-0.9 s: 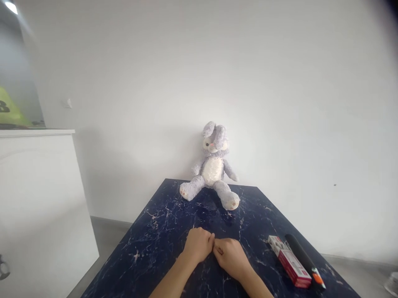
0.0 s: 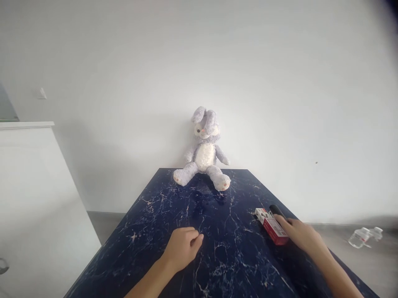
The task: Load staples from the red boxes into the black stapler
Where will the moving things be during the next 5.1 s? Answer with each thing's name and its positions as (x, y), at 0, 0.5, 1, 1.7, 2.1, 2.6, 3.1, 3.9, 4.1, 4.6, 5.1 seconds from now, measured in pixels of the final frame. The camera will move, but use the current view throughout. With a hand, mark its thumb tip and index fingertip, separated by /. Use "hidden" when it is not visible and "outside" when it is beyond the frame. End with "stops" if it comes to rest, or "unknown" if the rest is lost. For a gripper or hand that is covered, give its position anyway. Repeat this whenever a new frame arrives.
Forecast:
black stapler with orange button: (278, 215) (224, 212) (164, 217) stops
red and white staple box: (278, 230) (217, 226) (156, 221) (152, 219) (153, 218) (147, 213) (149, 215) (153, 219) (151, 213) (147, 209) (153, 204)
white and red box with stapler picture: (262, 215) (212, 211) (161, 209) (161, 207) stops
left hand: (199, 234)/(190, 248) (192, 223)/(195, 222) (155, 213)/(157, 206) (158, 225)/(157, 201) (156, 222)/(162, 209) (146, 212)/(147, 205) (154, 216)/(156, 207) (155, 220)/(160, 215) (150, 214)/(156, 205) (147, 213)/(148, 206) (145, 202)/(149, 199)
right hand: (276, 213)/(282, 221) (220, 213)/(226, 224) (176, 203)/(173, 209) (179, 198)/(173, 201) (180, 206)/(172, 206) (179, 210)/(172, 203) (179, 208)/(173, 200) (180, 210)/(173, 198) (180, 205)/(173, 196) (182, 199)/(180, 197) (179, 198)/(178, 198)

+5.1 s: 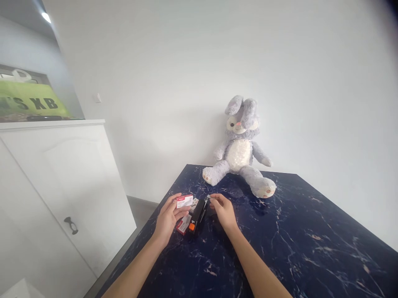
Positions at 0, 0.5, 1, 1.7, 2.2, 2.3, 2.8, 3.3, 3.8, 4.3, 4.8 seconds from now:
red and white staple box: (184, 201) (190, 205) (196, 206) (194, 205) (193, 207) (194, 207) (191, 205) (191, 204) (191, 204) (191, 202) (195, 206)
left hand: (177, 199)/(180, 195) (183, 202)/(183, 200) (189, 209)/(193, 203) (186, 208)/(188, 203) (187, 207)/(187, 204) (187, 207)/(188, 205) (185, 206)/(185, 202) (184, 206)/(184, 202) (185, 205)/(185, 201) (185, 206)/(184, 201) (191, 209)/(188, 197)
right hand: (211, 199)/(210, 198) (208, 199)/(206, 198) (206, 203)/(203, 200) (207, 198)/(205, 196) (204, 199)/(201, 200) (202, 201)/(202, 204) (211, 192)/(207, 195) (206, 191)/(203, 190) (202, 195)/(204, 193) (203, 192)/(202, 194) (200, 196)/(198, 201)

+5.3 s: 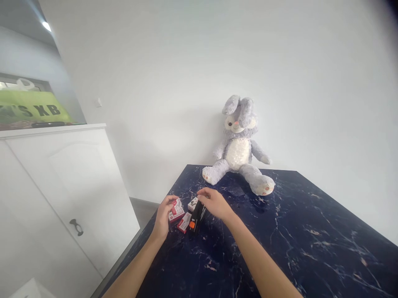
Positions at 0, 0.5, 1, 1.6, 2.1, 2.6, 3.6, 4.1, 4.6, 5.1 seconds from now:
black stapler with orange button: (197, 216) (197, 216) (197, 216) (198, 215) (197, 215) (195, 213) (196, 218) (196, 220) (230, 242) (266, 235)
red and white staple box: (176, 208) (175, 217) (171, 228) (167, 236) hidden hidden hidden hidden hidden hidden
red and white staple box: (178, 215) (181, 213) (179, 214) (177, 214) hidden hidden (225, 210) stops
red and white staple box: (184, 223) (184, 223) (184, 223) (184, 223) (185, 221) (184, 220) (181, 220) (196, 225) (215, 231) (238, 238)
white and red box with stapler picture: (193, 204) (193, 204) (193, 204) (193, 204) (193, 204) (192, 204) (191, 207) (195, 205) (228, 223) (250, 222)
left hand: (174, 203)/(178, 200) (170, 205)/(176, 213) (178, 209)/(172, 222) (170, 221)/(174, 210) (190, 239)/(191, 203) (188, 233)/(190, 205) (167, 206)/(167, 205) (189, 215)/(197, 208) (218, 237)/(231, 233) (242, 215)/(247, 218)
right hand: (200, 197)/(197, 196) (202, 196)/(198, 196) (202, 197)/(199, 197) (212, 197)/(209, 193) (206, 196)/(203, 194) (207, 196)/(201, 196) (207, 197)/(204, 208) (204, 198)/(202, 211) (234, 214)/(241, 229) (274, 218)/(270, 227)

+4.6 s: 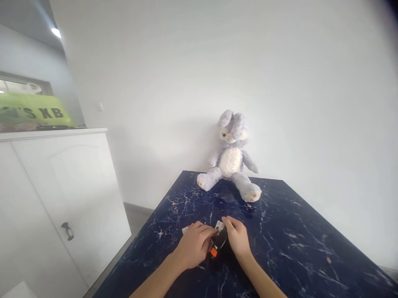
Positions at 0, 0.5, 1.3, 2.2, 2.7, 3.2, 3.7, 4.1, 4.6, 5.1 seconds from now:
black stapler with orange button: (219, 242) (248, 236) (249, 229) (245, 234) (246, 236) (245, 234) stops
red and white staple box: (207, 233) (227, 240) hidden hidden hidden (224, 224) (224, 224) (224, 224) (222, 225) (221, 226)
white and red box with stapler picture: (219, 226) (239, 226) (238, 221) stops
left hand: (209, 238)/(220, 234) (231, 219)/(236, 221) (235, 230)/(239, 223) (231, 242)/(237, 225) (229, 237)/(232, 229) (228, 236)/(232, 230) (228, 236)/(233, 231) (208, 219)/(210, 211) (219, 232)/(224, 225) (217, 232)/(221, 230)
right hand: (224, 217)/(230, 231) (258, 221)/(255, 230) (259, 237)/(251, 226) (259, 240)/(257, 239) (258, 241)/(261, 244) (261, 241)/(259, 240) (260, 242)/(256, 239) (274, 244)/(271, 244) (277, 245)/(271, 242) (277, 246)/(273, 249)

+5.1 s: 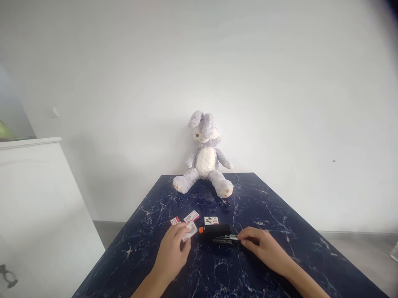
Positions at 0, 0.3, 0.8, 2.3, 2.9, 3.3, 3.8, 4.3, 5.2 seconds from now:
red and white staple box: (189, 231) (192, 230) (211, 251) (204, 249) (203, 246) (200, 240) (210, 246) (210, 248) (182, 235)
silver strip of staples: hidden hidden hidden hidden hidden (228, 230) hidden hidden (243, 227)
left hand: (188, 238)/(192, 234) (190, 238)/(193, 229) (213, 267)/(210, 245) (197, 237)/(198, 238) (196, 235)/(197, 237) (193, 233)/(194, 232) (199, 242)/(199, 241) (202, 250)/(201, 246) (185, 237)/(187, 221)
right hand: (243, 239)/(240, 242) (244, 240)/(240, 244) (223, 252)/(219, 240) (225, 254)/(223, 259) (228, 252)/(224, 254) (231, 245)/(229, 238) (226, 246)/(222, 241) (227, 245)/(223, 243) (243, 229)/(248, 235)

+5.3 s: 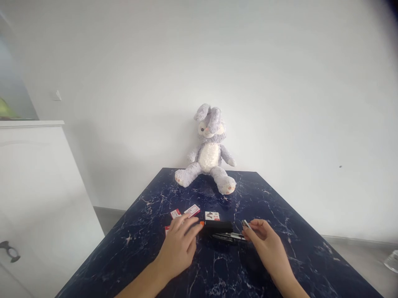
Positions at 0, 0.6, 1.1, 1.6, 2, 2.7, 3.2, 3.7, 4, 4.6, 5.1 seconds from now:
silver strip of staples: (246, 223) (236, 227) (235, 235) (235, 236) (238, 232) (238, 235) (238, 235) (235, 234) (235, 234) (235, 234) hidden
right hand: (247, 226)/(250, 228) (241, 230)/(241, 230) (242, 236)/(237, 237) (242, 235)/(236, 231) (244, 228)/(239, 227) (266, 229)/(264, 228) (249, 226)/(246, 228) (242, 234)/(238, 238) (241, 235)/(238, 237) (248, 241)/(241, 232) (236, 255)/(235, 216)

